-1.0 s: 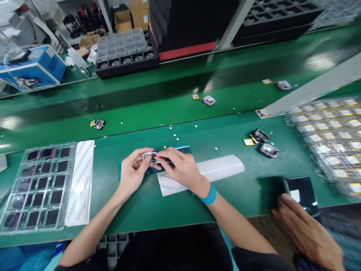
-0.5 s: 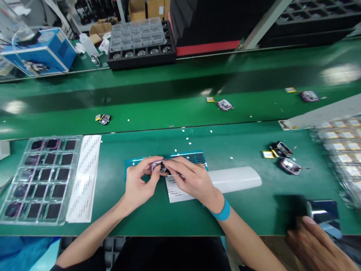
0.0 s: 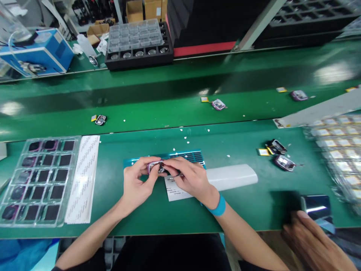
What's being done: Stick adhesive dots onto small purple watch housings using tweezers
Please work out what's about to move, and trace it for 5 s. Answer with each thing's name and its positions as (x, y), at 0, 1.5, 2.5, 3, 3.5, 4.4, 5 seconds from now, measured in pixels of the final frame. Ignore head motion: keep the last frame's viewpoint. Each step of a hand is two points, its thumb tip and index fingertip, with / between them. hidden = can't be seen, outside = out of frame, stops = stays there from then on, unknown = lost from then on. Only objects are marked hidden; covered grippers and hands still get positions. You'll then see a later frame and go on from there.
purple watch housing with battery: (156, 167) (159, 172) (156, 170) (158, 170) (159, 169) (154, 171) (174, 187)
metal tweezers: (175, 175) (177, 175) (161, 176) (163, 171) (164, 172) (171, 167) (230, 155)
left hand: (161, 166)/(161, 161) (168, 170)/(167, 167) (167, 167)/(162, 164) unknown
right hand: (172, 165)/(162, 163) (172, 167)/(164, 163) (169, 163)/(161, 162) (179, 158)/(158, 158) (180, 159)/(164, 160) (164, 165)/(158, 161) (221, 146)/(196, 161)

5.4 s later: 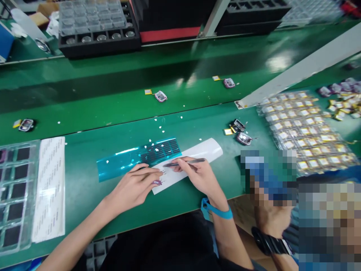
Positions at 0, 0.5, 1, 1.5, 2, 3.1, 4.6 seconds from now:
purple watch housing with battery: (156, 182) (157, 181) (149, 176) (137, 168) (135, 167) (130, 163) (100, 148)
metal tweezers: (185, 163) (184, 161) (192, 155) (171, 160) (168, 159) (165, 155) (144, 174)
left hand: (158, 183)/(163, 183) (156, 181)/(163, 181) (153, 175)/(158, 172) (151, 177)/(154, 160) (149, 176)/(152, 159) (135, 168)/(144, 165) (118, 149)/(110, 159)
right hand: (177, 160)/(171, 168) (174, 159)/(173, 172) (185, 149)/(177, 167) (163, 155)/(150, 164) (160, 154)/(149, 164) (154, 153)/(146, 152) (137, 165)/(122, 167)

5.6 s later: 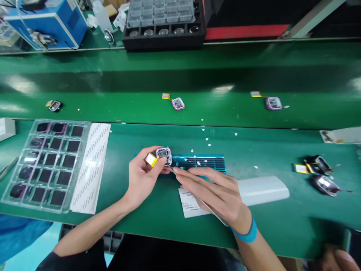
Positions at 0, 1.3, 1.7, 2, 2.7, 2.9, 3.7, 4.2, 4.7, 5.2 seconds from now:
purple watch housing with battery: (164, 157) (100, 112) stops
purple watch housing with battery: (178, 104) (183, 129) (224, 244) (199, 191) (172, 169) (171, 170) (173, 174) (175, 178) (173, 176) (175, 173)
metal tweezers: (200, 198) (277, 132) (345, 162) (298, 173) (196, 182) (202, 181) (205, 180) (205, 186) (198, 186) (197, 185)
left hand: (169, 156)/(162, 149) (189, 129)/(182, 130) (230, 240)/(217, 234) (217, 195)/(198, 189) (174, 167)/(180, 162) (176, 165)/(179, 164) (178, 168)/(181, 172) (186, 170)/(183, 175) (180, 170)/(180, 177) (177, 167)/(176, 167)
right hand: (185, 181)/(175, 172) (291, 128)/(280, 126) (344, 152)/(295, 128) (262, 164)/(235, 155) (188, 173)/(178, 169) (188, 172)/(179, 169) (192, 168)/(181, 166) (189, 172)/(180, 165) (197, 171)/(179, 167) (200, 169)/(180, 164)

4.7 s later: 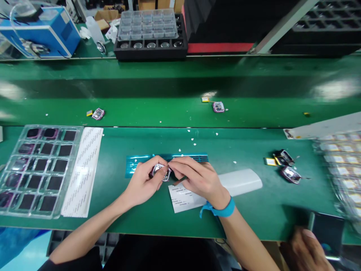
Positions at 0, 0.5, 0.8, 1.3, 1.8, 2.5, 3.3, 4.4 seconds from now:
purple watch housing with battery: (161, 172) (163, 169) (162, 167) (160, 173) (178, 193) (184, 201) (182, 188) (179, 181)
metal tweezers: (183, 180) (183, 179) (177, 179) (184, 171) (230, 179) (220, 193) (219, 195) (234, 187)
left hand: (167, 167)/(168, 173) (165, 164)/(164, 164) (163, 165)/(163, 162) (163, 169)/(161, 169) (182, 193)/(185, 193) (181, 199)/(185, 197) (188, 198)/(193, 181) (175, 179)/(185, 172)
right hand: (182, 167)/(167, 164) (185, 165)/(167, 162) (183, 166)/(164, 160) (169, 167)/(160, 163) (224, 163)/(199, 178) (212, 189)/(203, 193) (211, 186)/(194, 187) (217, 178)/(206, 174)

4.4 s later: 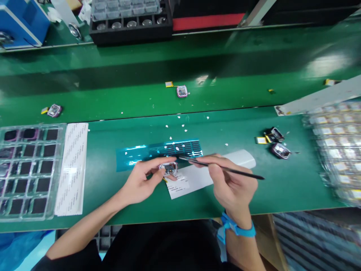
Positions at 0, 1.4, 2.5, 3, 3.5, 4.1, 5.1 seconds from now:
purple watch housing with battery: (169, 169) (171, 167) hidden (186, 153) (136, 145) (133, 143) (97, 100)
purple watch housing with battery: (182, 91) (182, 91) (182, 91) (182, 91) (182, 91) (182, 91) (158, 89)
metal tweezers: (221, 168) (189, 157) hidden hidden (174, 178) (171, 173) (165, 149)
left hand: (165, 167)/(175, 159) (161, 165)/(167, 163) unknown
right hand: (205, 161)/(194, 158) (178, 156)/(169, 153) (171, 147)/(156, 143) (166, 163)/(154, 156) (163, 166)/(151, 166) (163, 165)/(151, 160) (172, 158)/(167, 151)

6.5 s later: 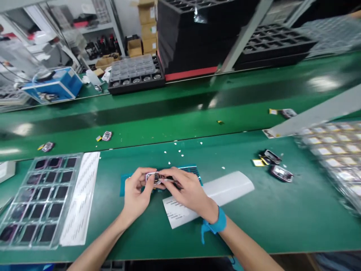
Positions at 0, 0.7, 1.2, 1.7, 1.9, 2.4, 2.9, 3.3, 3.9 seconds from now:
purple watch housing with battery: (154, 178) (159, 184) (157, 183) (154, 183) (158, 182) (158, 182) (160, 182) (156, 182) (168, 213)
metal tweezers: (172, 181) (173, 184) (172, 186) (170, 189) (171, 188) (172, 186) (169, 189) (167, 187) (204, 194)
left hand: (159, 174)/(157, 174) (164, 179)/(164, 177) unknown
right hand: (165, 178)/(158, 176) (172, 175)/(159, 173) unknown

